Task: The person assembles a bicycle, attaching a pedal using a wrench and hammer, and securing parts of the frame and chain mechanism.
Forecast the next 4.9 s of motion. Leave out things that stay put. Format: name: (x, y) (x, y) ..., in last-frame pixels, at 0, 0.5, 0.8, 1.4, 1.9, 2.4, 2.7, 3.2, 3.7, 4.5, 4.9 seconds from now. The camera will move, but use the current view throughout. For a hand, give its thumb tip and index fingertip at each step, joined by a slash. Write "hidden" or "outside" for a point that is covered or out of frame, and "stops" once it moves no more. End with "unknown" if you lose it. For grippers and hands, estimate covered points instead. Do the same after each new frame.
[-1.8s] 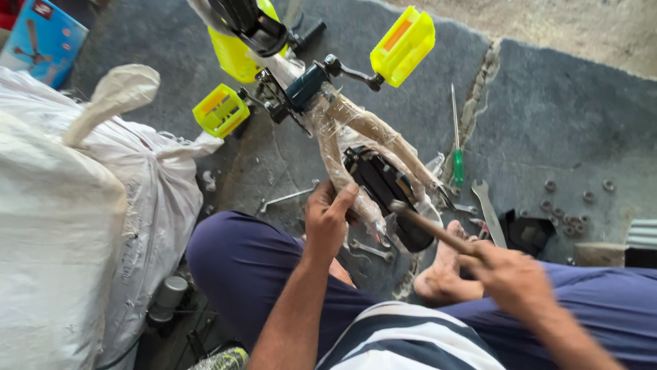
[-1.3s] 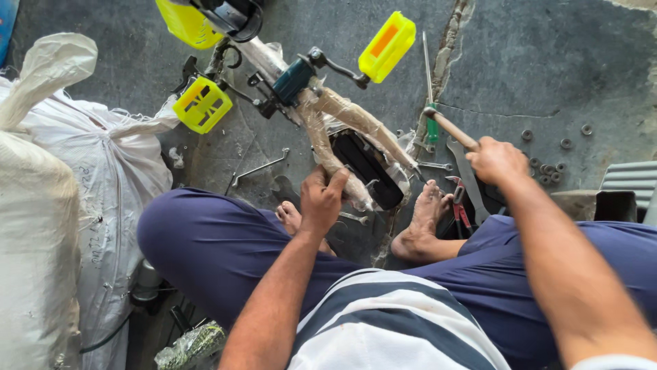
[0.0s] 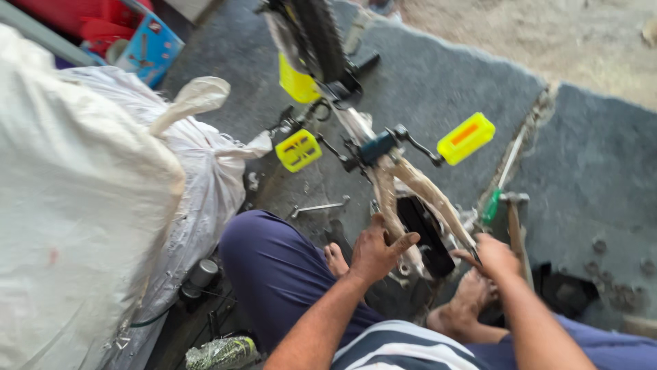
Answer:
plastic-wrapped bicycle: (378, 152) (369, 148) (368, 148) (371, 148) (373, 151) (373, 144) (369, 141) (353, 118) (355, 134) stops
neon yellow pedal: (298, 151) (333, 171) (335, 197) (354, 216) (341, 185) (329, 164) (330, 196) (319, 195) stops
neon yellow pedal: (465, 139) (448, 83) (414, 113) (408, 75) (438, 82) (446, 98) (414, 57) (383, 47) stops
red-handled pliers: hidden (374, 229) (374, 229) (374, 229) (374, 229) (374, 229) (374, 229) (374, 229) (374, 229) (364, 241) hidden
left hand: (412, 233)/(389, 221) (329, 176)/(324, 163) (334, 205)/(321, 195) (353, 224)/(345, 207) (335, 194)/(329, 180) (335, 172)/(324, 160) (332, 186)/(317, 155) (204, 245)/(200, 241) (282, 330)/(277, 318) (258, 215)/(254, 207) (389, 266)/(406, 246)
right hand: (459, 253)/(474, 239) (417, 222)/(427, 198) (373, 223)/(384, 176) (378, 215)/(390, 177) (380, 215)/(393, 178) (369, 219)/(391, 176) (383, 225)/(387, 196) (380, 196)/(382, 168) (466, 218)/(487, 203) (365, 280)/(370, 274) (362, 278)/(367, 268)

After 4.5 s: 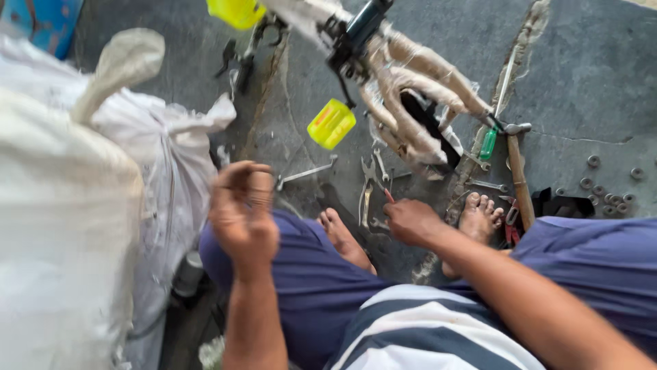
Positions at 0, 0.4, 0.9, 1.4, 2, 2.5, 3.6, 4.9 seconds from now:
plastic-wrapped bicycle: (361, 36) (361, 36) (353, 63) (359, 5) outside outside (365, 26) (365, 62)
left hand: (262, 177)/(254, 169) (429, 198)/(448, 169) (438, 191)/(445, 179) (469, 155)/(472, 139) (463, 153)/(468, 138) (460, 167)/(465, 148) (469, 186)/(470, 168) (444, 192)/(431, 183)
right hand: (388, 224)/(392, 216) (379, 223)/(380, 212) (359, 219)/(356, 215) (339, 211)/(331, 204) (306, 188)/(301, 180) (304, 192)/(300, 183) (307, 199)/(305, 187) (440, 203)/(450, 200)

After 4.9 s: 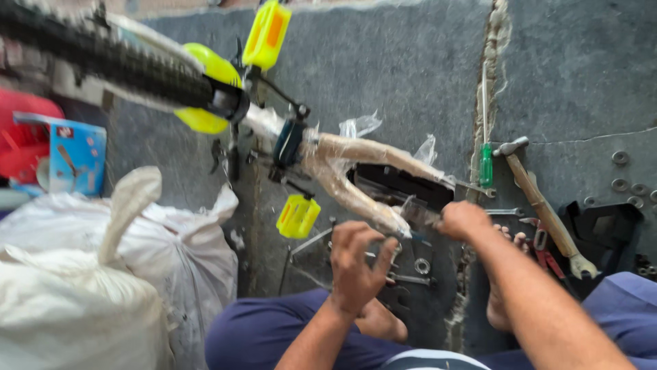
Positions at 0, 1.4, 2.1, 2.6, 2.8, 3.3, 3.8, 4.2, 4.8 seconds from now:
wooden-handled hammer: (538, 203) (362, 232) (351, 241) (346, 239) (320, 216) (320, 208) (322, 204) stops
plastic-wrapped bicycle: (291, 144) (338, 74) (291, 104) (331, 85) (332, 85) (335, 82) (342, 77) (339, 81) (341, 84)
left hand: (393, 242)/(379, 234) (339, 157)/(340, 150) (301, 175)/(295, 169) (349, 169)/(356, 156) (348, 167)/(356, 156) (350, 162)/(356, 152) (355, 162)/(369, 152) stops
right hand: (436, 228)/(448, 221) (398, 241)/(359, 211) (381, 246)/(341, 221) (341, 226)/(318, 203) (336, 219)/(320, 195) (346, 213)/(324, 188) (343, 210)/(329, 187) stops

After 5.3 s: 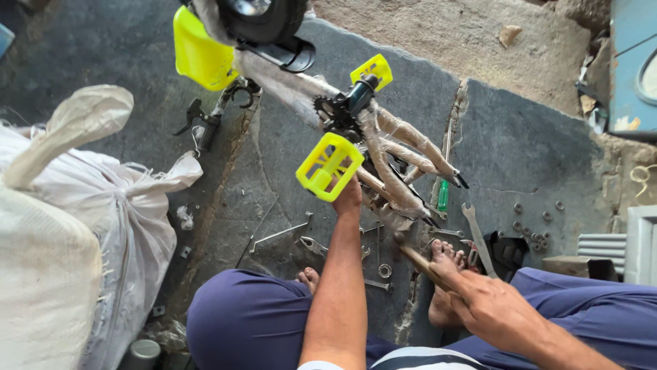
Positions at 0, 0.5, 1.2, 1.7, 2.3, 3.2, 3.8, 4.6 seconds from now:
wooden-handled hammer: (431, 271) (466, 272) (428, 178) (417, 177) (419, 177) (399, 266) (396, 252) (393, 235)
plastic-wrapped bicycle: (355, 103) (340, 110) (342, 112) (339, 117) (349, 112) (345, 106) (341, 92) (341, 92)
left hand: (352, 166)/(342, 154) (363, 167)/(333, 154) (361, 173)/(350, 176) (360, 180)/(349, 184) (363, 175)/(347, 170) (363, 161)/(332, 152) (337, 176)/(344, 177) (278, 158)/(278, 155)
right hand: (448, 297)/(428, 260) (454, 289)/(451, 260) (420, 212)/(431, 183) (414, 207)/(419, 181) (410, 206)/(418, 178) (413, 278)/(400, 270) (340, 233)/(335, 215) (383, 274)/(385, 274)

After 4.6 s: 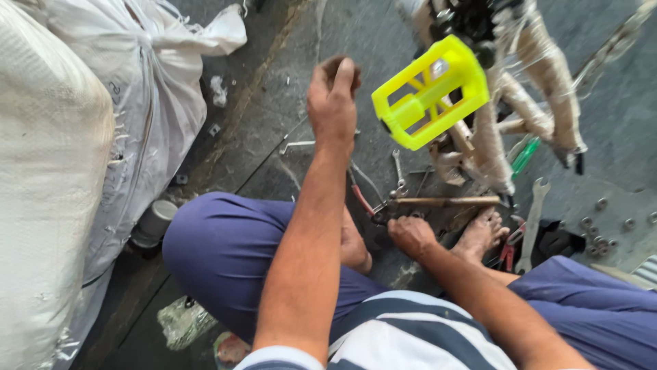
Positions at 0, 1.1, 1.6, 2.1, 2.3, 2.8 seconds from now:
plastic-wrapped bicycle: (498, 21) (498, 21) (498, 21) (498, 21) (498, 21) outside
small steel wrench: (501, 222) (501, 222) (505, 213) (510, 203) (513, 216) hidden
left hand: (348, 63)/(348, 59) (338, 82)/(344, 65) (331, 68)/(366, 70) (424, 134)/(422, 121) (485, 200)/(473, 192) (404, 126)/(404, 121)
right hand: (397, 230)/(398, 230) (404, 230)/(408, 225) (505, 202)/(503, 201) (521, 208)/(524, 204) (541, 224)/(541, 211) (497, 128)/(497, 105)

